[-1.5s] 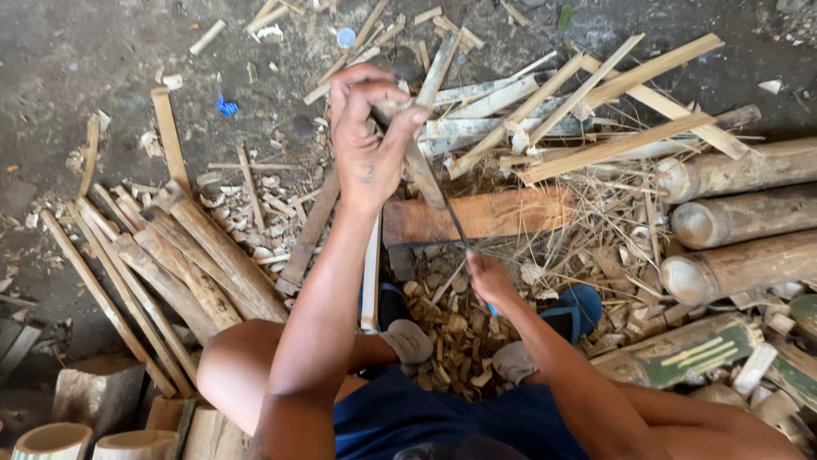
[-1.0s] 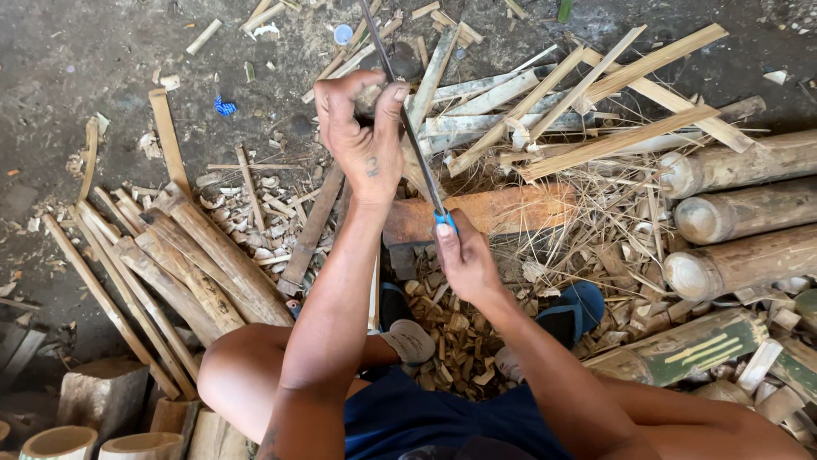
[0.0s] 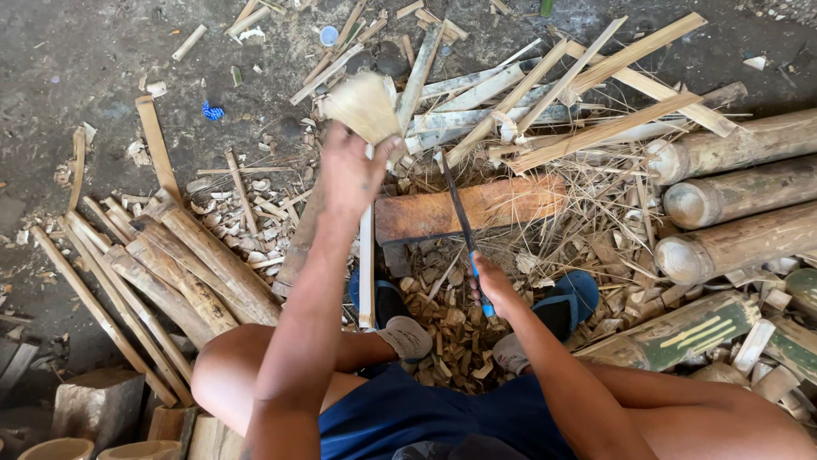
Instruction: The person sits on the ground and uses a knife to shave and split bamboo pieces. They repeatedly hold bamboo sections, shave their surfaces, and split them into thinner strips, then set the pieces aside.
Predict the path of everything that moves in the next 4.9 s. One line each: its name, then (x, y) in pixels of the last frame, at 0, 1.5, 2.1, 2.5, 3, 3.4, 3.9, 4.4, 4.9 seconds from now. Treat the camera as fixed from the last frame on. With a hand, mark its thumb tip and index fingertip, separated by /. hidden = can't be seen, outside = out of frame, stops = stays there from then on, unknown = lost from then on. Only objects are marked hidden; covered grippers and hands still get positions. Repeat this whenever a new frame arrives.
machete with blue handle: (462, 220) (427, 193) (409, 150) (410, 159) (442, 217) (365, 209) (289, 275) (309, 245) (330, 187)
wide bamboo slat: (364, 118) (362, 163) (368, 135) (350, 125) (326, 129) (256, 175) (139, 302) (178, 297) (178, 297)
bamboo slat with pale inner face: (366, 262) (366, 262) (366, 262) (366, 262) (366, 262) (366, 262) (366, 262) (183, 257) outside
left hand: (396, 141)/(369, 119) (321, 124)/(345, 100) (396, 130)/(356, 95) (383, 115)/(345, 99) (394, 169)/(373, 147) (326, 216)/(288, 213) (221, 296)/(163, 320) (366, 290)/(354, 275) (318, 243)/(301, 249)
right hand: (476, 254)/(471, 274) (457, 250)/(456, 262) (444, 249)/(438, 261) (443, 239)/(436, 253) (455, 246)/(454, 266) (399, 248)/(405, 265) (322, 294)/(336, 302) (348, 281)/(360, 285) (355, 254)/(363, 261)

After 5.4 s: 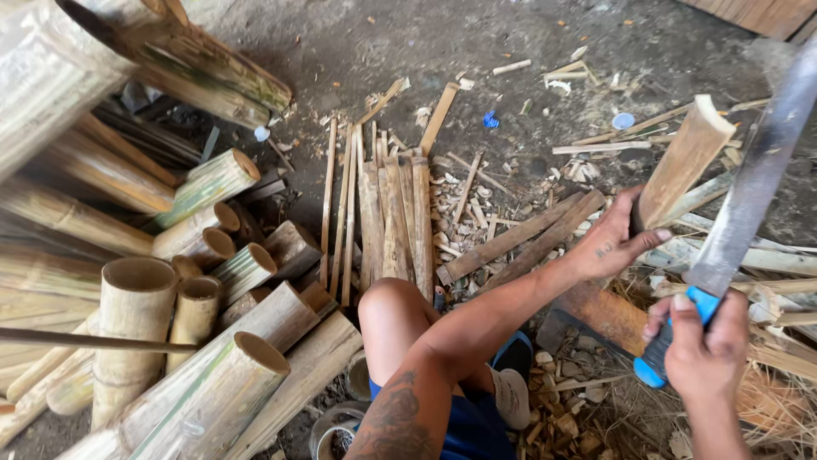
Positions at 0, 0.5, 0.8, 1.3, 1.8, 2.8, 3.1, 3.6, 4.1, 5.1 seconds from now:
machete with blue handle: (747, 198) (779, 253) (808, 253) outside outside outside outside (720, 302) (680, 313) (662, 315)
bamboo slat with pale inner face: (680, 166) (690, 252) (737, 295) (758, 311) (816, 327) (805, 296) outside (766, 344) (770, 343) outside
left hand: (668, 238)/(647, 184) (698, 297)/(713, 219) (733, 340)/(767, 260) (742, 352)/(784, 271) (798, 373)/outside (745, 327)/(747, 258) (755, 249)/(777, 180) outside/(727, 202) (748, 249)/(695, 236) (723, 260)/(726, 240)
right hand: (678, 296)/(689, 290) (736, 343)/(748, 306) (765, 377)/(780, 334) (806, 392)/(804, 349) outside outside outside (769, 369)/(780, 365) (689, 365)/(693, 353) (638, 364)/(648, 375)

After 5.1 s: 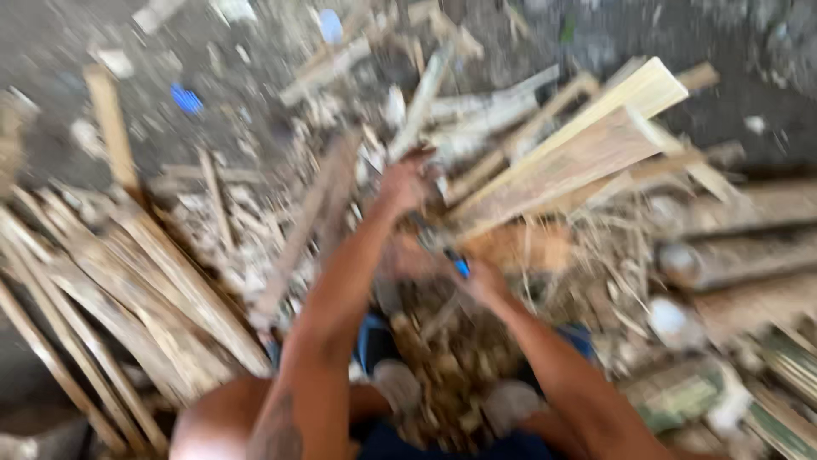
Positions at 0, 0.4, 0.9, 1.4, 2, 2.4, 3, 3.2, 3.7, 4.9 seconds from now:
machete with blue handle: (437, 230) (437, 237) (422, 217) (467, 96) (453, 186) (430, 196) (446, 257) (400, 184) (434, 224) (437, 251)
bamboo slat with pale inner face: (555, 172) (493, 150) (356, 177) (530, 150) (395, 203) (422, 229) (395, 219) (403, 225) (397, 221) (414, 217)
left hand: (440, 165)/(434, 143) (486, 118)/(477, 83) (265, 103)/(299, 100) (464, 125)/(442, 77) (339, 105)/(335, 90) (431, 182)/(411, 176) (366, 145)/(359, 142) (366, 164)/(354, 162) (355, 152)/(347, 145) (429, 169)/(407, 153)
right hand: (450, 272)/(461, 274) (441, 287)/(454, 266) (416, 296)/(423, 291) (466, 245)/(475, 222) (457, 273)/(459, 266) (482, 324)/(458, 311) (461, 289)/(459, 312) (449, 294)/(437, 293) (457, 284)/(453, 304) (455, 286)/(448, 304)

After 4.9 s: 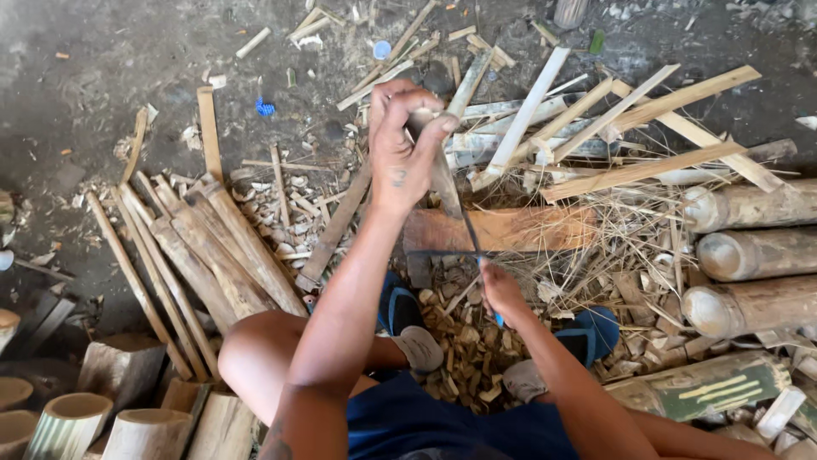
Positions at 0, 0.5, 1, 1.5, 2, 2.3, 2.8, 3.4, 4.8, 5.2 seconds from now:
machete with blue handle: (468, 230) (433, 183) (478, 205) (464, 207) (455, 189) (454, 198) (454, 200) (446, 171) (357, 229) (318, 268)
bamboo slat with pale inner face: (438, 166) (420, 156) (380, 127) (392, 118) (417, 134) (398, 158) (400, 165) (409, 127) (279, 223) (198, 277)
left hand: (452, 125)/(433, 109) (407, 100)/(391, 92) (426, 168)/(418, 148) (409, 145)/(397, 130) (398, 102)/(400, 83) (351, 115)/(369, 113) (347, 120)/(373, 120) (424, 109)/(393, 88) (325, 251)/(295, 252) (264, 297)/(219, 298)
right hand: (484, 263)/(477, 281) (454, 247)/(447, 258) (474, 265)/(476, 268) (463, 250)/(469, 256) (478, 254)/(471, 259) (462, 242)/(454, 261) (474, 253)/(468, 272) (468, 243)/(457, 252) (390, 264)/(397, 281) (351, 292)/(362, 299)

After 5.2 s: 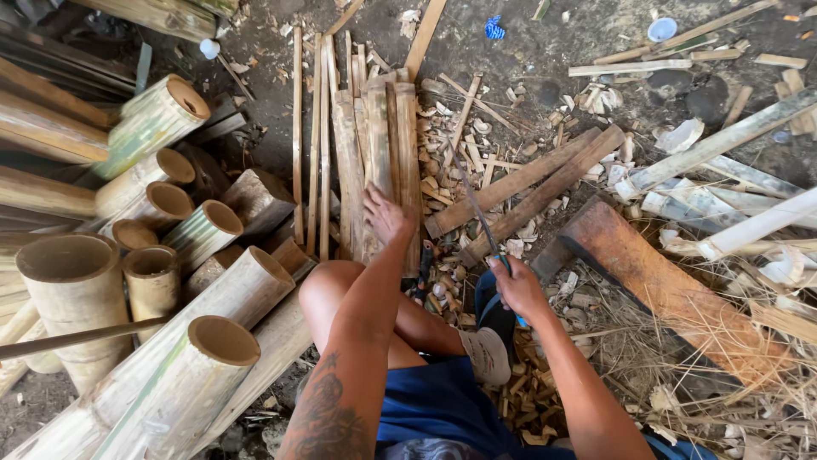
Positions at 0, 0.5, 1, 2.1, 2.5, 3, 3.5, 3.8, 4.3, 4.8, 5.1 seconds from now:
machete with blue handle: (479, 220) (523, 212) (678, 204) outside outside outside outside outside (725, 277) (711, 308) (698, 303)
bamboo slat with pale inner face: (379, 160) (415, 169) stops
brown bamboo slat: (513, 181) (527, 172) (644, 115) outside outside outside outside outside outside outside outside
left hand: (409, 209)/(375, 185) (465, 221)/(466, 198) (583, 210)/(558, 168) outside outside outside outside outside outside/(739, 207) outside outside
right hand: (495, 262)/(496, 273) (524, 272)/(528, 282) (618, 282)/(617, 285) outside outside outside outside outside (758, 353)/(764, 351) (698, 335)/(708, 328) (666, 325)/(663, 322)

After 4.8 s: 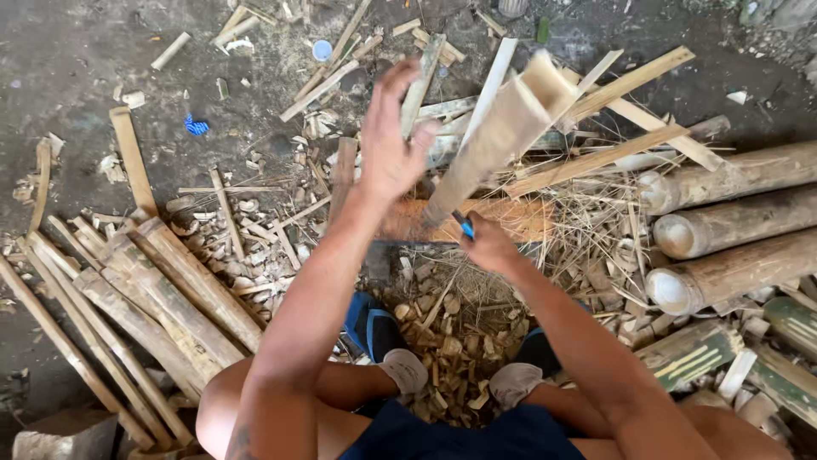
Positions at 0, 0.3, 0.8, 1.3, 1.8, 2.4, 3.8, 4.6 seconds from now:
machete with blue handle: (454, 215) (444, 219) (473, 216) (483, 197) (421, 158) (424, 210) (446, 224) (395, 202)
brown bamboo slat: (498, 138) (455, 162) (551, 112) (540, 105) (384, 204) (367, 180) (406, 204) (376, 195)
left hand: (448, 128)/(430, 90) (529, 93)/(506, 58) (556, 68)/(579, 46) (515, 115)/(536, 110) (351, 170)/(375, 158) (353, 180)/(359, 154) (394, 168)/(381, 163) (337, 179)/(327, 167)
right hand: (462, 238)/(465, 227) (441, 250)/(441, 247) (481, 238)/(484, 219) (463, 219)/(470, 204) (452, 244)/(455, 231) (452, 268)/(459, 253) (461, 267)/(464, 278) (422, 271)/(420, 267)

